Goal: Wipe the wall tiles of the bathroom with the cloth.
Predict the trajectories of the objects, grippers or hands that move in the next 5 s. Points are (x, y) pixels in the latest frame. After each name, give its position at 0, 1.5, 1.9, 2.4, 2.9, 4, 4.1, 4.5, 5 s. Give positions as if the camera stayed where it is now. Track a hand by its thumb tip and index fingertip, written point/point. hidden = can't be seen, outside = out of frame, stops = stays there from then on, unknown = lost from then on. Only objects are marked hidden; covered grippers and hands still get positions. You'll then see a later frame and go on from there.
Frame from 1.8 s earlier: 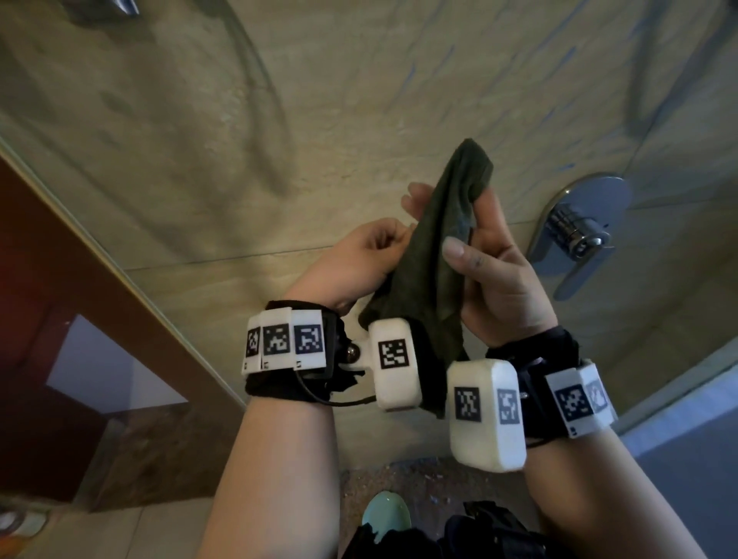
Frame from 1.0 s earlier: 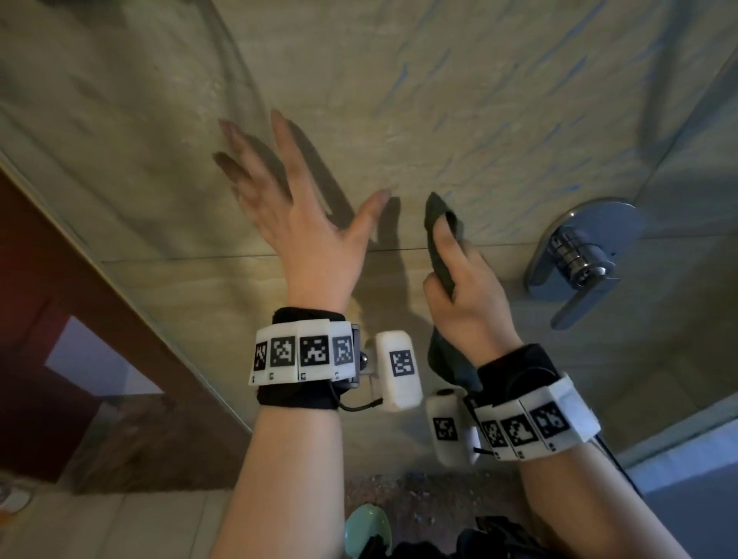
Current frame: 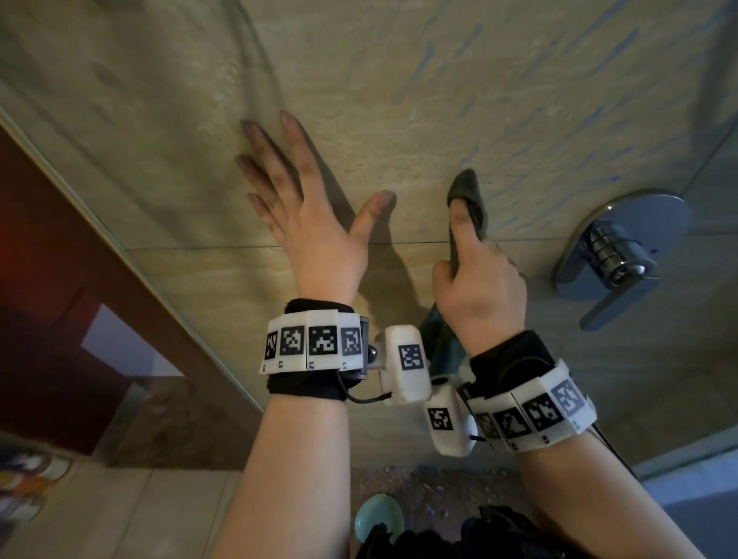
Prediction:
dark green cloth: (454, 254) (476, 267) (438, 285) (492, 269) (488, 269) (457, 290) (476, 281) (458, 291) (464, 290)
left hand: (396, 182)/(283, 132) (396, 186)/(288, 142) (406, 193)/(289, 145) (433, 202)/(311, 158) (432, 203)/(310, 158) (433, 205)/(312, 161) stops
right hand: (443, 259)/(455, 191) (465, 273)/(487, 210) (427, 299)/(436, 235) (479, 274)/(519, 212) (475, 274)/(506, 213) (443, 303)/(458, 239) (461, 288)/(485, 227) (441, 303)/(471, 240) (449, 300)/(479, 238)

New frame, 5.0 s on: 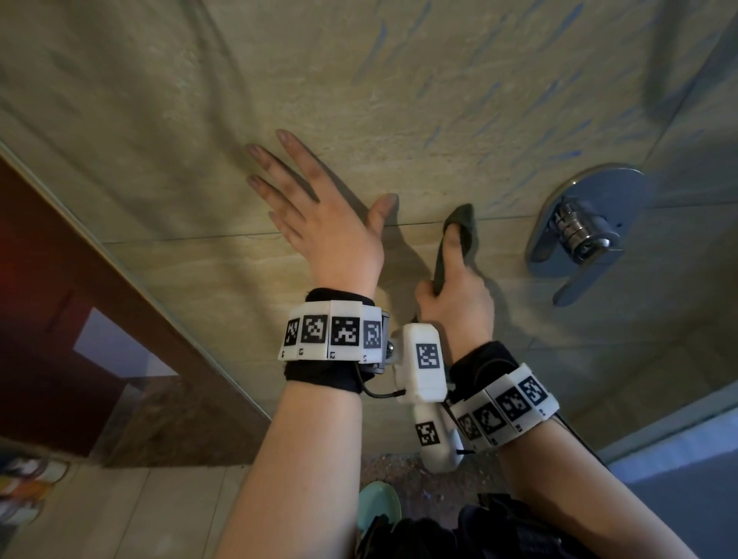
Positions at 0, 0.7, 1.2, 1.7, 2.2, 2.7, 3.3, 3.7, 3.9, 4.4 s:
dark green cloth: (439, 271) (447, 272) (463, 265) (466, 259) (455, 260) (456, 260) (464, 252) (487, 240) (481, 245) (494, 237)
right hand: (425, 281)/(452, 219) (431, 278)/(474, 224) (452, 268)/(495, 216) (454, 264)/(481, 206) (442, 263)/(480, 204) (445, 261)/(504, 214) (452, 254)/(511, 204) (476, 242)/(521, 184) (471, 247)/(529, 196) (484, 236)/(540, 179)

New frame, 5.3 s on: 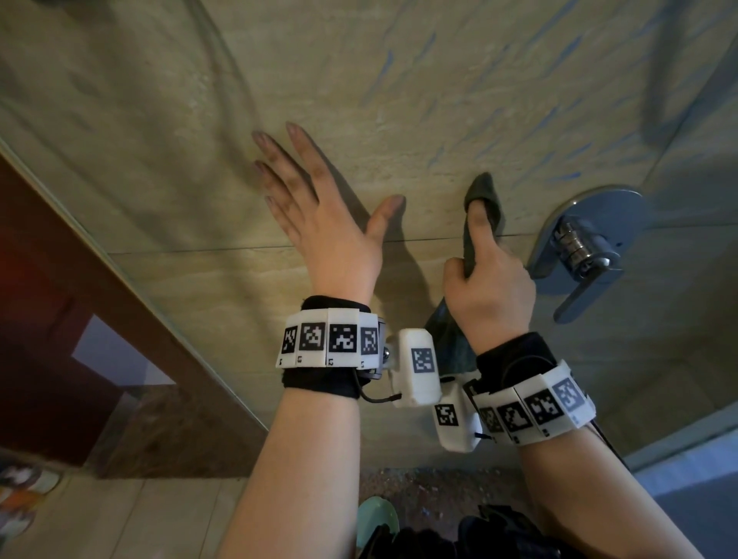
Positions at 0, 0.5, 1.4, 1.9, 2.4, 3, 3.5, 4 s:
dark green cloth: (469, 254) (462, 250) (422, 246) (410, 246) (416, 240) (429, 223) (408, 203) (404, 211)
left hand: (410, 186)/(289, 143) (409, 189)/(291, 144) (383, 189)/(265, 109) (379, 191)/(269, 104) (378, 180)/(265, 75) (379, 161)/(268, 49) (373, 165)/(271, 52) (371, 167)/(271, 51)
right hand: (456, 259)/(476, 197) (449, 254)/(473, 192) (408, 250)/(414, 187) (394, 252)/(418, 185) (400, 245)/(436, 178) (414, 228)/(457, 160) (391, 215)/(404, 147) (384, 220)/(412, 148)

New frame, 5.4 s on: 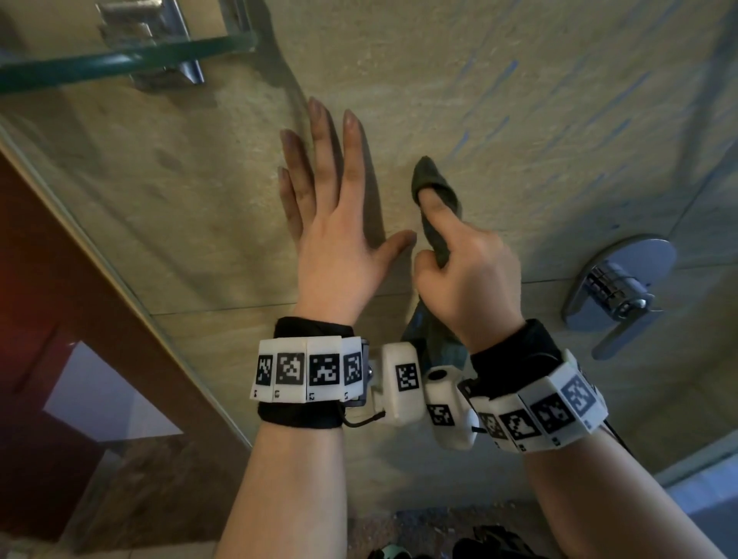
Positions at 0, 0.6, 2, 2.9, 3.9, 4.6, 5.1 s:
dark green cloth: (439, 248) (459, 234) (480, 226) (468, 236) (420, 240) (434, 212) (447, 224)
left hand: (414, 230)/(338, 121) (413, 230)/(339, 121) (415, 229)/(339, 120) (412, 222)/(338, 119) (396, 203)/(337, 56) (397, 204)/(343, 44) (434, 159)/outside
right hand: (425, 251)/(418, 190) (445, 236)/(443, 172) (465, 243)/(474, 169) (450, 253)/(461, 185) (415, 243)/(379, 197) (421, 217)/(400, 141) (435, 231)/(421, 162)

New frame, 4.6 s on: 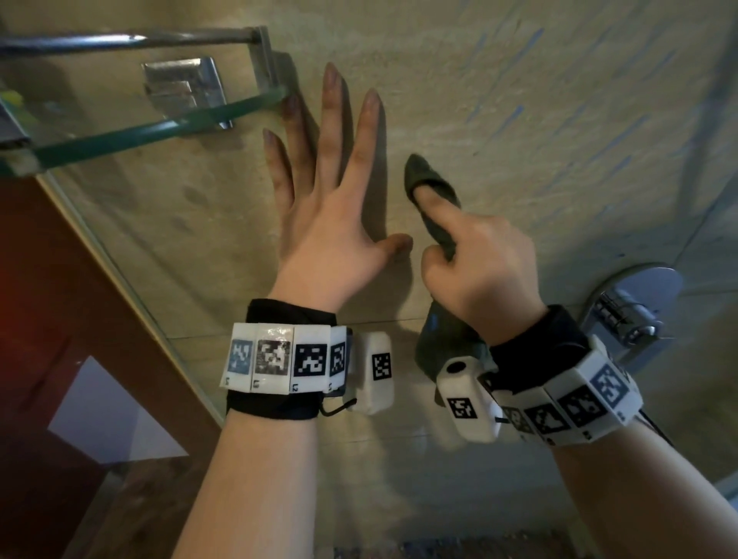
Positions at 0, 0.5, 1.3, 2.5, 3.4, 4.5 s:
dark green cloth: (445, 244) (457, 255) (463, 223) (475, 195) (485, 221) (464, 202)
left hand: (409, 236)/(361, 94) (445, 195)/(385, 51) (442, 205)/(388, 56) (439, 189)/(380, 35) (448, 185)/(379, 31) (449, 182)/(377, 14)
right hand: (432, 248)/(412, 178) (446, 263)/(432, 197) (446, 227)/(435, 150) (458, 197)/(461, 102) (471, 227)/(512, 138) (451, 200)/(478, 105)

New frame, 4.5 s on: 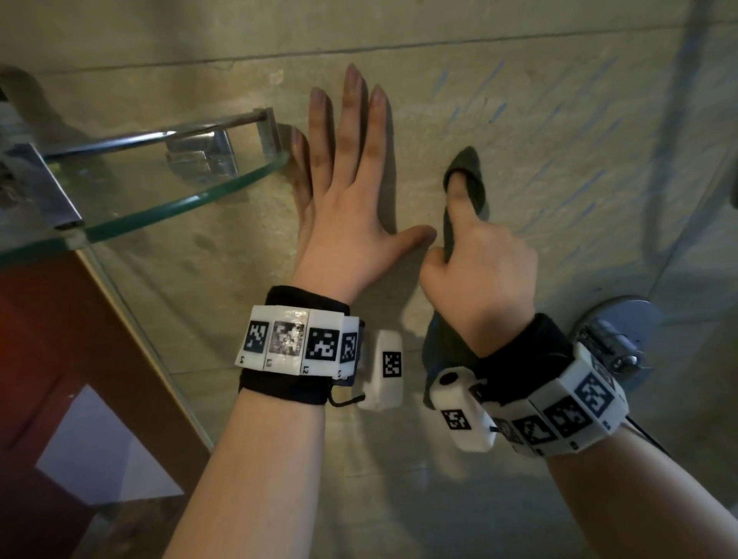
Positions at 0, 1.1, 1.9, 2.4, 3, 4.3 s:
dark green cloth: (447, 244) (461, 221) (448, 236) (450, 232) (447, 205) (450, 205)
left hand: (434, 227)/(366, 92) (436, 222)/(363, 91) (434, 212)/(358, 77) (412, 228)/(345, 89) (405, 229)/(347, 90) (418, 214)/(368, 65)
right hand: (436, 244)/(456, 162) (447, 222)/(503, 137) (437, 238)/(431, 155) (438, 238)/(431, 154) (435, 213)/(422, 126) (439, 216)/(459, 118)

